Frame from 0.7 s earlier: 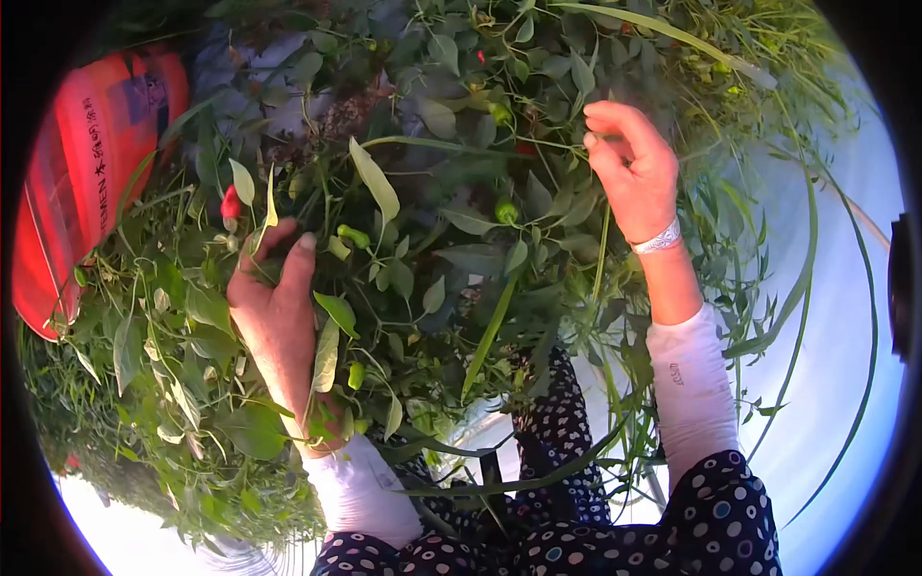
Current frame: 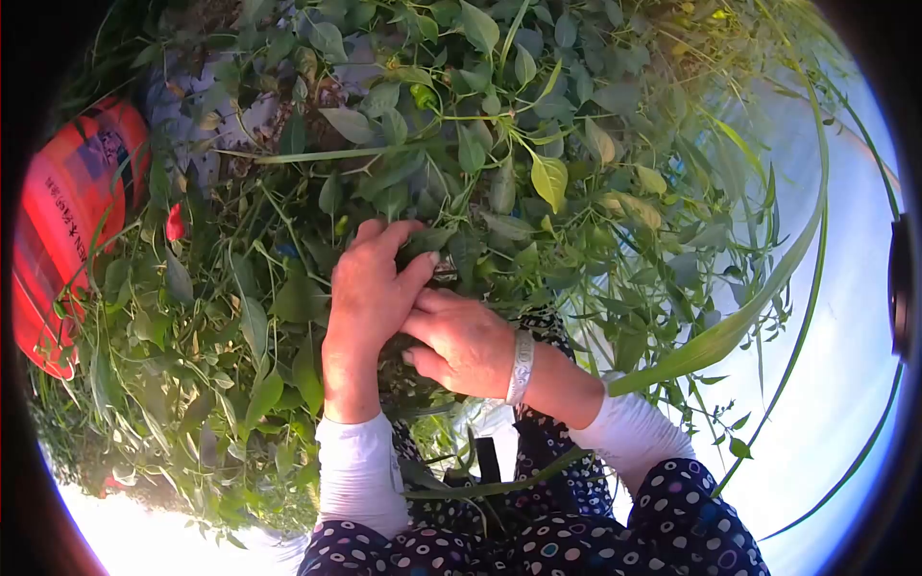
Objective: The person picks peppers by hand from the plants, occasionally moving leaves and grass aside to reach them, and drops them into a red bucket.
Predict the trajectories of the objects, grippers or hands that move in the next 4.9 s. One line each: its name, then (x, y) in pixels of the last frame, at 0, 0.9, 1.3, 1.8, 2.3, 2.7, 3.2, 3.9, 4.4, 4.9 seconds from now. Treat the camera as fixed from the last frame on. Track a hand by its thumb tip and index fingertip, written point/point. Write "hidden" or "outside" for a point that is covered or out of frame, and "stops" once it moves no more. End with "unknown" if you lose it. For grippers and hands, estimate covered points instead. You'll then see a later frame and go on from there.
left hand: (429, 260)/(413, 225) (391, 245)/(380, 224) (380, 232)/(365, 216) (380, 226)/(367, 208) (374, 223)/(367, 205) (376, 225)/(360, 211) (374, 220)/(363, 208) (380, 221)/(373, 208) stops
right hand: (417, 350)/(406, 325) (581, 262)/(571, 242) (591, 238)/(588, 212) (550, 218)/(549, 199) (558, 235)/(556, 217) (587, 249)/(582, 241) (531, 241)/(528, 229) (512, 183)/(511, 173) (526, 194)/(526, 184) (546, 220)/(546, 208)

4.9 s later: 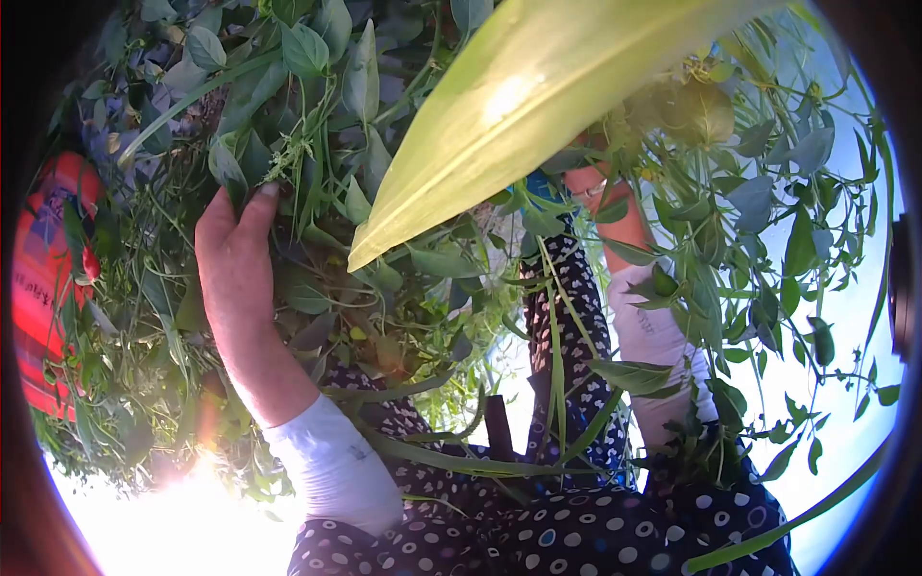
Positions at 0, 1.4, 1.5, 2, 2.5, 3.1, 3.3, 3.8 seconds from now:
small green pepper: hidden hidden hidden (602, 358) (611, 38) (595, 125) (586, 126) (576, 145)
left hand: (263, 187)/(265, 169) (264, 191)/(261, 163) (266, 193)/(263, 166) (270, 192)/(272, 171) (283, 193)/(284, 179) (283, 198)/(283, 181) (283, 194)/(283, 177) (287, 201)/(279, 180)
right hand: (543, 123)/(542, 108) (585, 177)/(571, 157) (577, 202)/(558, 172) (647, 382)/(592, 329) (565, 51)/(562, 38) (590, 81)/(571, 68) (568, 66)/(560, 57) (574, 112)/(555, 103)

